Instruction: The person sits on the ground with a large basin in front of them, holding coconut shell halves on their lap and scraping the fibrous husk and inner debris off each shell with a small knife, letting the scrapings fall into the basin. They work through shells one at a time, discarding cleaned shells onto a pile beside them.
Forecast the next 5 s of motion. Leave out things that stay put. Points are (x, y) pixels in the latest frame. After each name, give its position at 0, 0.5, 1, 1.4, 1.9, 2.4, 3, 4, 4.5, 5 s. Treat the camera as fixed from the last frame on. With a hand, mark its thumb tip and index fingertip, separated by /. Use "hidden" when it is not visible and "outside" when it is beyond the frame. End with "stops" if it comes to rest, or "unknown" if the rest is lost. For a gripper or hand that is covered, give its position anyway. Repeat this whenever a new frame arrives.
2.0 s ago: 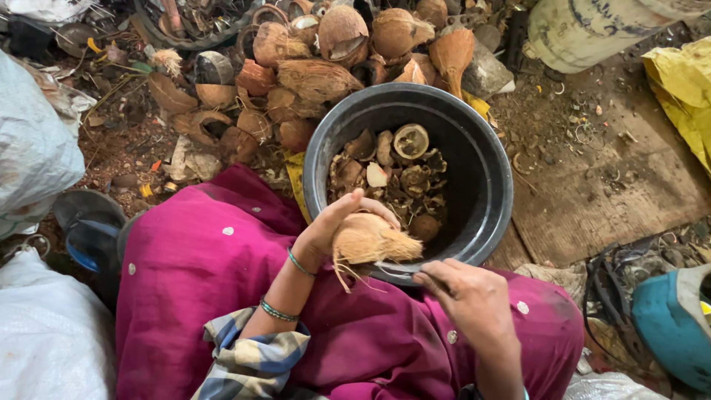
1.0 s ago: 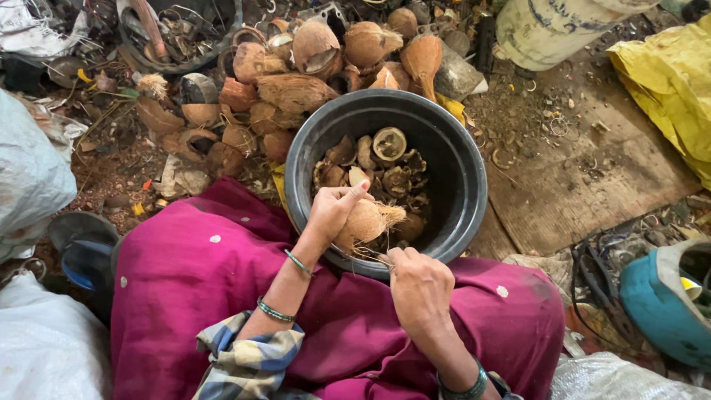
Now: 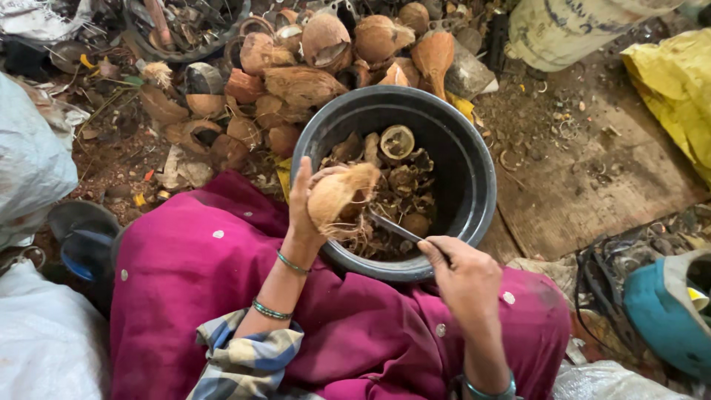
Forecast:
fibrous coconut shell: (338, 197) (353, 225) (368, 222) (375, 219) (338, 194) (319, 197) (324, 199) (347, 219) (346, 233) (340, 221)
small metal knife: (409, 236) (402, 264) (388, 261) (391, 251) (416, 220) (397, 226) (383, 197) (377, 197) (366, 208) (399, 244)
left hand: (300, 157)/(344, 168) (321, 175)/(366, 199) (357, 177)/(374, 199) (365, 178)/(363, 200) (289, 160)/(337, 161) (283, 164)/(334, 169) (286, 173)/(328, 170) (306, 178)/(356, 184) (332, 187)/(371, 201) (308, 172)/(350, 184)
right hand: (423, 243)/(430, 238) (412, 267)/(417, 260) (392, 265)/(392, 264) (395, 254)/(393, 254) (434, 233)/(430, 235) (418, 233)/(421, 228) (376, 223)/(376, 220) (371, 224)/(389, 204) (362, 234)/(382, 203) (428, 257)/(428, 241)

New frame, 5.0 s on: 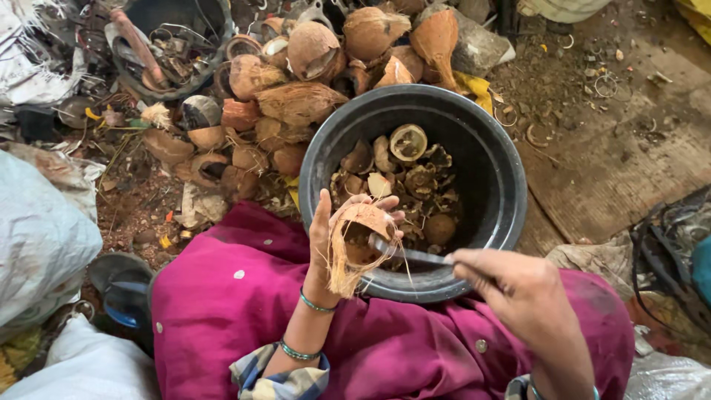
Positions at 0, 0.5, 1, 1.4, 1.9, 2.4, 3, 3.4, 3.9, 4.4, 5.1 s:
fibrous coconut shell: (361, 238) (365, 251) (367, 232) (371, 231) (384, 231) (384, 248) (382, 238) (385, 235) (380, 225) (350, 222) (360, 236)
small metal knife: (425, 258) (396, 285) (390, 262) (392, 261) (420, 243) (419, 247) (413, 251) (413, 254) (415, 238) (438, 233) (421, 250)
left hand: (320, 191)/(365, 199) (334, 200)/(381, 210) (337, 196)/(363, 195) (342, 197)/(366, 197) (375, 205)/(390, 201) (388, 215)/(395, 208) (383, 209)/(389, 202) (386, 205)/(390, 201) (375, 195)/(371, 189) (322, 191)/(344, 184) (337, 209)/(358, 197)
right hand: (458, 269)/(457, 251) (421, 302)/(408, 283) (402, 276)/(401, 271) (405, 276)/(406, 275) (428, 250)/(428, 243) (420, 252)/(426, 245) (430, 261)/(418, 252) (431, 262)/(420, 252) (430, 250)/(425, 244) (462, 244)/(461, 233) (439, 266)/(435, 248)

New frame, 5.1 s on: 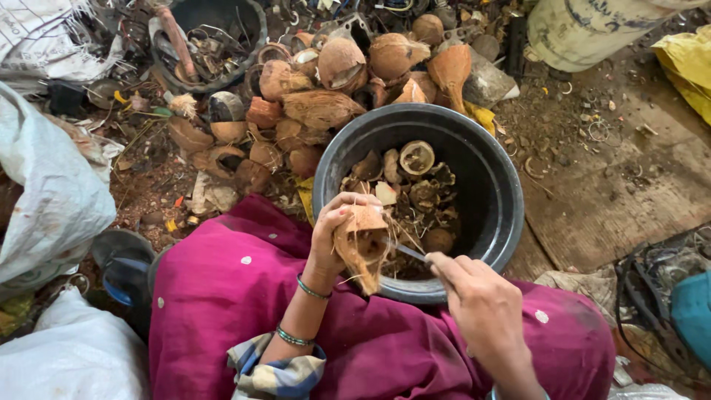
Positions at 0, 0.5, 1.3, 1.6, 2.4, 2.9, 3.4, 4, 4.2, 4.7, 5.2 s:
fibrous coconut shell: (362, 239) (375, 237) (380, 245) (382, 245) (380, 247) (385, 244) (398, 234) (388, 239) (388, 233) (386, 224) (405, 214)
small metal knife: (420, 257) (410, 245) (413, 251) (405, 244) (409, 247) (416, 249) (419, 241) (429, 245) (430, 242) (432, 234) (448, 237)
left hand: (343, 210)/(364, 202) (367, 209)/(376, 204) (379, 215)/(388, 216) (378, 214)/(387, 216) (380, 215)/(392, 221) (367, 200)/(382, 193) (396, 249)/(397, 200) (386, 252)/(400, 206) (393, 239)/(393, 203) (392, 231)/(385, 189) (398, 236)/(423, 216)
right hand: (435, 274)/(433, 256) (422, 266)/(419, 255) (422, 257)/(424, 260) (418, 251)/(413, 247) (411, 252)/(420, 258) (426, 253)/(425, 252) (430, 251)/(433, 254) (437, 249)/(446, 254) (436, 246)/(442, 247) (441, 241)/(445, 241) (452, 243)/(456, 239)

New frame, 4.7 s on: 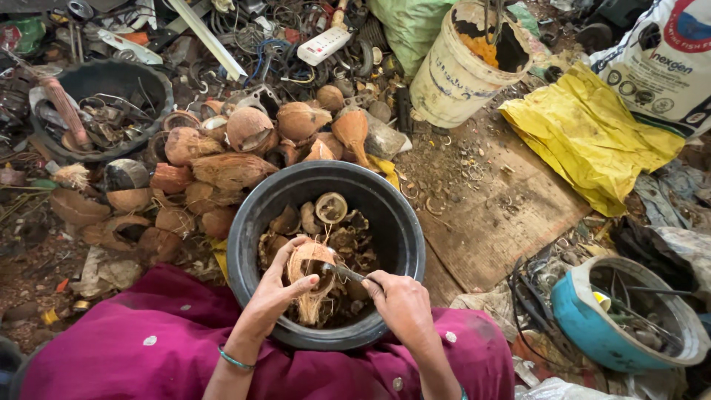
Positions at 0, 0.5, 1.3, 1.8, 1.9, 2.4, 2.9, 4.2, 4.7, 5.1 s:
fibrous coconut shell: (311, 273) (327, 261) (305, 257) (277, 256) (280, 259) (296, 260) (301, 264) (313, 287) stops
small metal knife: (355, 277) (372, 277) (366, 280) (367, 264) (369, 258) (350, 282) (342, 261) (339, 323) (326, 319) (329, 313)
left hand: (317, 279)/(306, 240) (324, 283)/(344, 261) (322, 273)/(297, 238) (236, 251)/(273, 226) (236, 254)/(272, 229) (258, 232)/(298, 232) (265, 255)/(282, 232) (254, 256)/(305, 254) stops
right hand: (364, 282)/(369, 281) (376, 282)/(379, 277) (372, 286)/(376, 279) (378, 276)/(380, 266) (380, 272)/(381, 261) (366, 289)/(369, 278) (333, 290)/(339, 267) (358, 333)/(349, 324) (340, 334)/(333, 328) (331, 315)/(338, 317)

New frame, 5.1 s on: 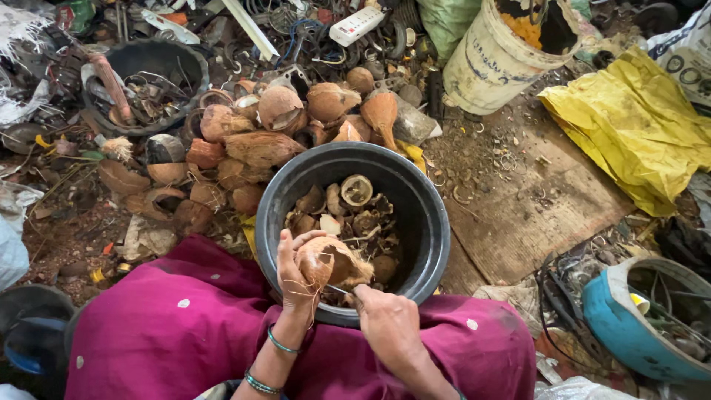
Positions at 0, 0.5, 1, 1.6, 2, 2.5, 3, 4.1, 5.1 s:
small metal knife: (349, 293) (350, 296) (346, 282) (345, 292) (344, 289) (346, 283) (361, 286) (359, 290) (363, 299)
left hand: (281, 232)/(323, 233) (300, 226)/(340, 238) (281, 225)/(321, 226) (291, 220)/(336, 235) (294, 229)/(325, 231) (305, 224)/(330, 227) (323, 234)/(349, 239) (341, 250)/(338, 232) (291, 239)/(319, 226)
right hand: (351, 296)/(358, 299) (365, 305)/(360, 303) (346, 285)/(349, 279) (364, 306)/(357, 302) (347, 290)/(353, 294) (354, 288)/(356, 290) (366, 293)/(369, 289) (366, 292)/(366, 291) (384, 317)/(378, 295)

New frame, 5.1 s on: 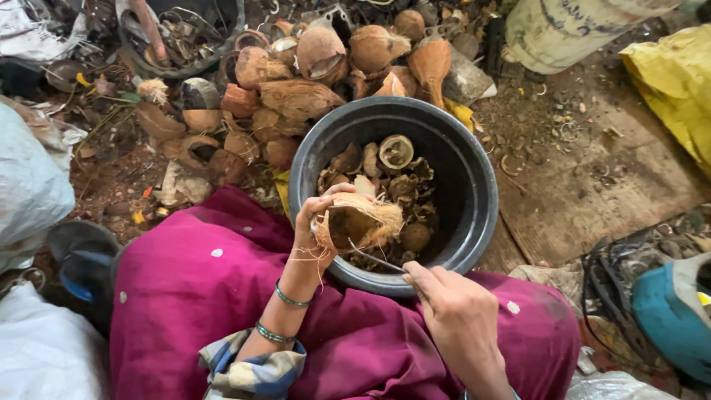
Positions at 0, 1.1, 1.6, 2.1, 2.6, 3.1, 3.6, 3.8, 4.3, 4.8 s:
fibrous coconut shell: (357, 222) (369, 223) (368, 223) (371, 216) (345, 212) (352, 241) (364, 225) (366, 233) (363, 225) (351, 229)
small metal knife: (394, 268) (380, 256) (381, 257) (390, 249) (387, 245) (371, 277) (375, 263) (391, 250) (380, 263) (385, 267)
left hand: (323, 199)/(353, 188) (367, 203)/(370, 192) (367, 205)/(366, 193) (374, 211)/(370, 196) (300, 190)/(334, 181) (306, 201)/(349, 210) (351, 209)/(361, 201) (308, 187)/(356, 200) (352, 215)/(367, 200) (322, 205)/(353, 195)
right hand: (414, 288)/(410, 265) (389, 258)/(385, 255) (379, 254)/(383, 254) (388, 247)/(390, 254) (406, 262)/(403, 244) (382, 293)/(375, 281) (383, 269)/(379, 258) (401, 269)/(391, 254) (390, 270)/(386, 259) (406, 278)/(395, 258)

